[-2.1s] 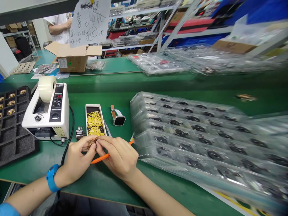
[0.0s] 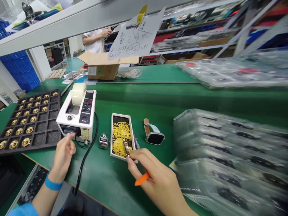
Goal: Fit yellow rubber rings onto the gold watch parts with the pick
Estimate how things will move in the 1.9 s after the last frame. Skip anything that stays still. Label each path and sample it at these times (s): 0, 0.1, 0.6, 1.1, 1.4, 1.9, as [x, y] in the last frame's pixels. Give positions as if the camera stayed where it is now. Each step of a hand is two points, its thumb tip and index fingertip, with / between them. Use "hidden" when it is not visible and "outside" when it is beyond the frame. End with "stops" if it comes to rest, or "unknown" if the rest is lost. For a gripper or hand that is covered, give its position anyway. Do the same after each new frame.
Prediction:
orange pick: [142, 179] [147, 179] [154, 159] [150, 157] stops
gold watch case: [127, 149] [127, 150] [127, 153] [127, 155] [126, 156] [124, 153]
left hand: [69, 133]/[76, 135] [69, 130]/[71, 132] [113, 145]/[108, 154] [123, 154]/[121, 163] [122, 154]/[119, 163] [118, 152]/[111, 158]
right hand: [129, 158]/[128, 162] [131, 158]/[130, 163] [139, 157]/[134, 162] [139, 156]/[135, 164] [137, 156]/[136, 165] [135, 156]/[133, 163]

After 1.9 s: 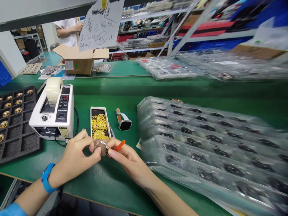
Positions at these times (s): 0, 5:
orange pick: [119, 146] [126, 163]
gold watch case: [101, 147] [145, 94]
gold watch case: [18, 110] [96, 127]
left hand: [96, 146]/[90, 154] [93, 129]/[88, 120]
right hand: [109, 148]/[108, 155] [111, 156]/[103, 147]

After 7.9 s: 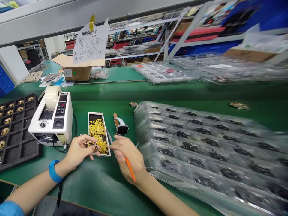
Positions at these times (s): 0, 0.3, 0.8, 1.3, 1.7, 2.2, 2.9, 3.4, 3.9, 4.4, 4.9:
orange pick: [129, 166] [107, 159] [114, 154] [114, 143] [194, 141] [182, 135] [118, 139] [115, 143] [112, 143] [108, 146] [110, 157]
gold watch case: [91, 146] [94, 145] [96, 142] [86, 135] [83, 131] [87, 136] [96, 141] [98, 142] [98, 143] [95, 144] [96, 144]
left hand: [100, 146]/[97, 143] [99, 149]/[100, 139] [95, 149]/[99, 136] [87, 136]/[87, 128] [84, 133]/[83, 125] [88, 138]/[89, 128] [97, 144]/[100, 132] [99, 145]/[103, 135] [100, 145]/[102, 137] [99, 142]/[97, 138] [94, 144]/[98, 145]
right hand: [117, 150]/[108, 151] [101, 148]/[98, 148] [102, 148]/[102, 153] [104, 144]/[104, 143] [184, 135]/[168, 132] [182, 133]/[183, 138] [102, 140]/[102, 144] [102, 140]/[102, 145] [103, 140]/[103, 144] [100, 142]/[101, 141] [102, 146]/[102, 145]

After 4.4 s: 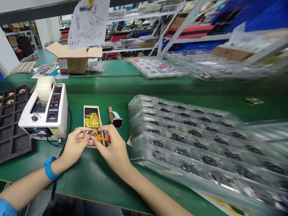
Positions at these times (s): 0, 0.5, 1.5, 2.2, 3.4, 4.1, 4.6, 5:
orange pick: [103, 139] [105, 149] [107, 155] [106, 154] [110, 150] [108, 147] [107, 148] [109, 151]
gold watch case: [90, 137] [91, 137] [89, 143] [87, 143] [88, 146] [87, 142] [92, 144] [99, 138]
left hand: [94, 135]/[92, 131] [89, 138]/[93, 138] [93, 144]/[96, 137] [94, 145]/[97, 137] [95, 141]/[90, 140] [97, 141]/[92, 143] [90, 142]/[97, 136] [38, 141]/[47, 144]
right hand: [95, 135]/[96, 134] [97, 139]/[97, 138] [96, 142]/[93, 141] [96, 142]/[92, 140] [98, 139]/[96, 143] [94, 139]/[100, 152] [93, 137]/[95, 146] [98, 140]/[100, 144]

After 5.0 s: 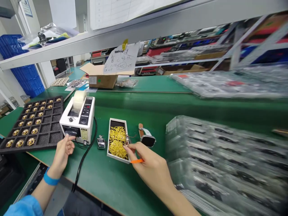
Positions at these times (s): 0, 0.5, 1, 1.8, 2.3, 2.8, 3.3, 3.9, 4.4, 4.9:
orange pick: [137, 161] [144, 148] [144, 147] [142, 148] [143, 147] [127, 153] [124, 105] [133, 129] [173, 139] [146, 154]
gold watch case: [127, 142] [124, 142] [128, 144] [127, 145] [126, 141] [115, 149] [120, 131] [127, 109] stops
gold watch case: [50, 107] [50, 107] [50, 107] [50, 107] [50, 107] [50, 107] [48, 110] [73, 122] [113, 141] [113, 140]
left hand: [73, 135]/[77, 140] [95, 128]/[94, 134] [126, 140]/[119, 147] [125, 142]/[119, 147] [116, 136]/[114, 138] [126, 165]/[131, 144] [50, 109]/[51, 109] unknown
right hand: [126, 148]/[128, 153] [133, 142]/[130, 147] [135, 143]/[135, 150] [135, 144]/[134, 151] [135, 142]/[134, 149] [126, 148]/[117, 147] [114, 108]/[115, 109] [133, 128]/[130, 130] [173, 131]/[147, 134] [132, 148]/[124, 148]

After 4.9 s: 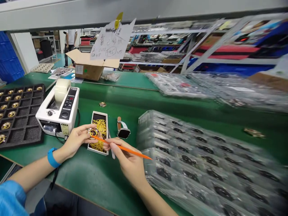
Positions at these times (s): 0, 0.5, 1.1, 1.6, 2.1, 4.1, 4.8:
orange pick: [122, 148] [119, 160] [116, 154] [133, 152] [108, 154] hidden [117, 139]
gold watch case: [93, 133] [92, 132] [97, 136] [96, 141] [96, 141] [90, 132] [97, 138]
left hand: [94, 134]/[97, 126] [93, 133]/[96, 125] [98, 135]/[99, 128] [102, 144]/[101, 137] [100, 147]/[102, 136] [96, 139]/[94, 126] [99, 148]/[102, 132]
right hand: [110, 143]/[103, 143] [107, 150]/[98, 145] [108, 147]/[100, 140] [122, 145]/[111, 141] [103, 143]/[102, 143] unknown

